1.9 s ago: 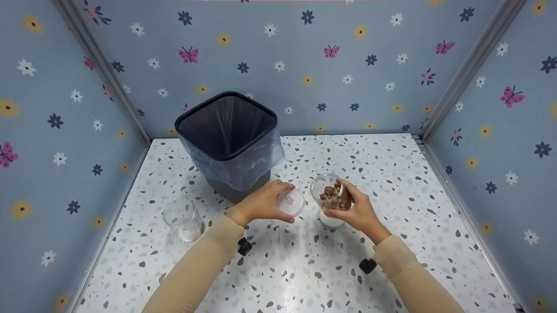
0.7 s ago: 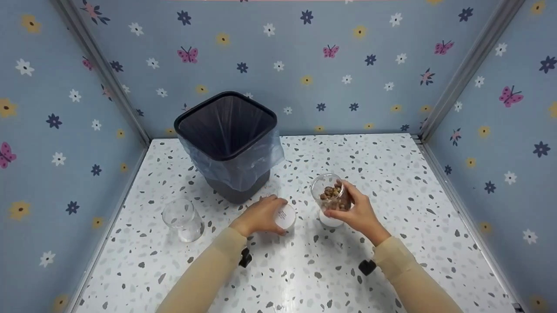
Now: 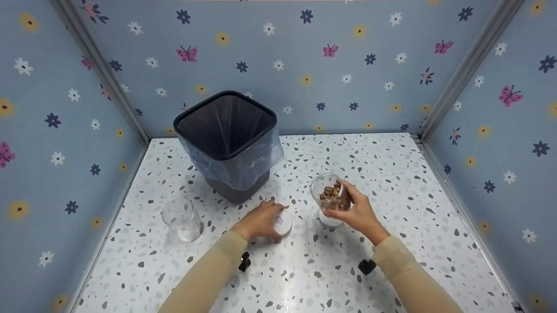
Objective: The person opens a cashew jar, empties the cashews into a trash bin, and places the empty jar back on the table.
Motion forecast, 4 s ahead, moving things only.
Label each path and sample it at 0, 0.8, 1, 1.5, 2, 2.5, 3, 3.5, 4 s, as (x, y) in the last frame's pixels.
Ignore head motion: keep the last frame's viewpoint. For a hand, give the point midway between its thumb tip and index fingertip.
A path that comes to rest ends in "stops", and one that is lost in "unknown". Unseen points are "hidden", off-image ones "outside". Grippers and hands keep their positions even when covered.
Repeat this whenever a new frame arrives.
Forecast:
left hand: (277, 218) (276, 221) (278, 221) (279, 210) (280, 204) (278, 201) (274, 198) (271, 195) (268, 191)

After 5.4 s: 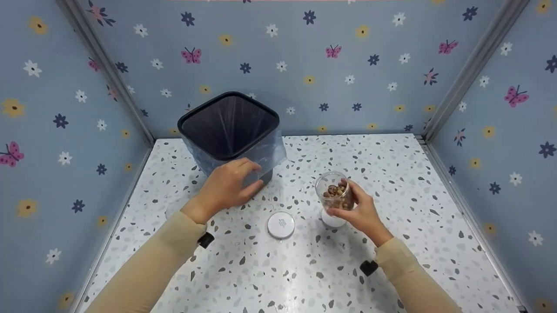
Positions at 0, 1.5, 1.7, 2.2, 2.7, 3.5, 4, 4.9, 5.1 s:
left hand: (255, 172) (209, 136) (202, 131) (189, 126) (183, 123) stops

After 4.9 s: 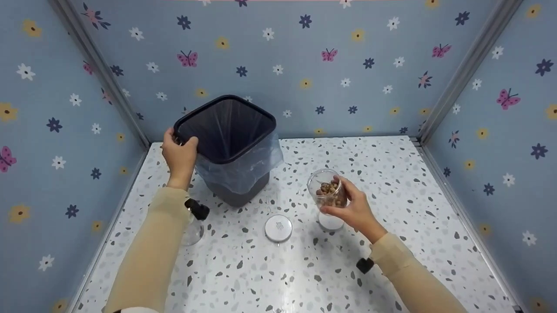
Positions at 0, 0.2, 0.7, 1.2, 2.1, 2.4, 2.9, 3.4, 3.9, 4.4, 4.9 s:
clear jar of cashews: (328, 190) (327, 188) (327, 185) (325, 181) (323, 173) (322, 171) (320, 168) (317, 165) (315, 160) (315, 154) (312, 151)
right hand: (321, 188) (321, 187) (320, 183) (319, 179) (316, 172) (315, 170) (313, 167) (311, 164) (309, 159) (308, 154) (304, 150)

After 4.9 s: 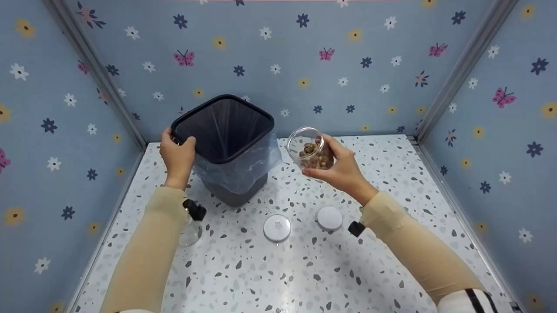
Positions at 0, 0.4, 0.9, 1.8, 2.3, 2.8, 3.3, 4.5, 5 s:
clear jar of cashews: (311, 150) (307, 145) (301, 141) (287, 131) (281, 125) (277, 121) (273, 117) (267, 120) (266, 117)
right hand: (303, 149) (299, 145) (292, 140) (279, 132) (275, 125) (273, 121) (270, 116) (261, 116) (260, 114)

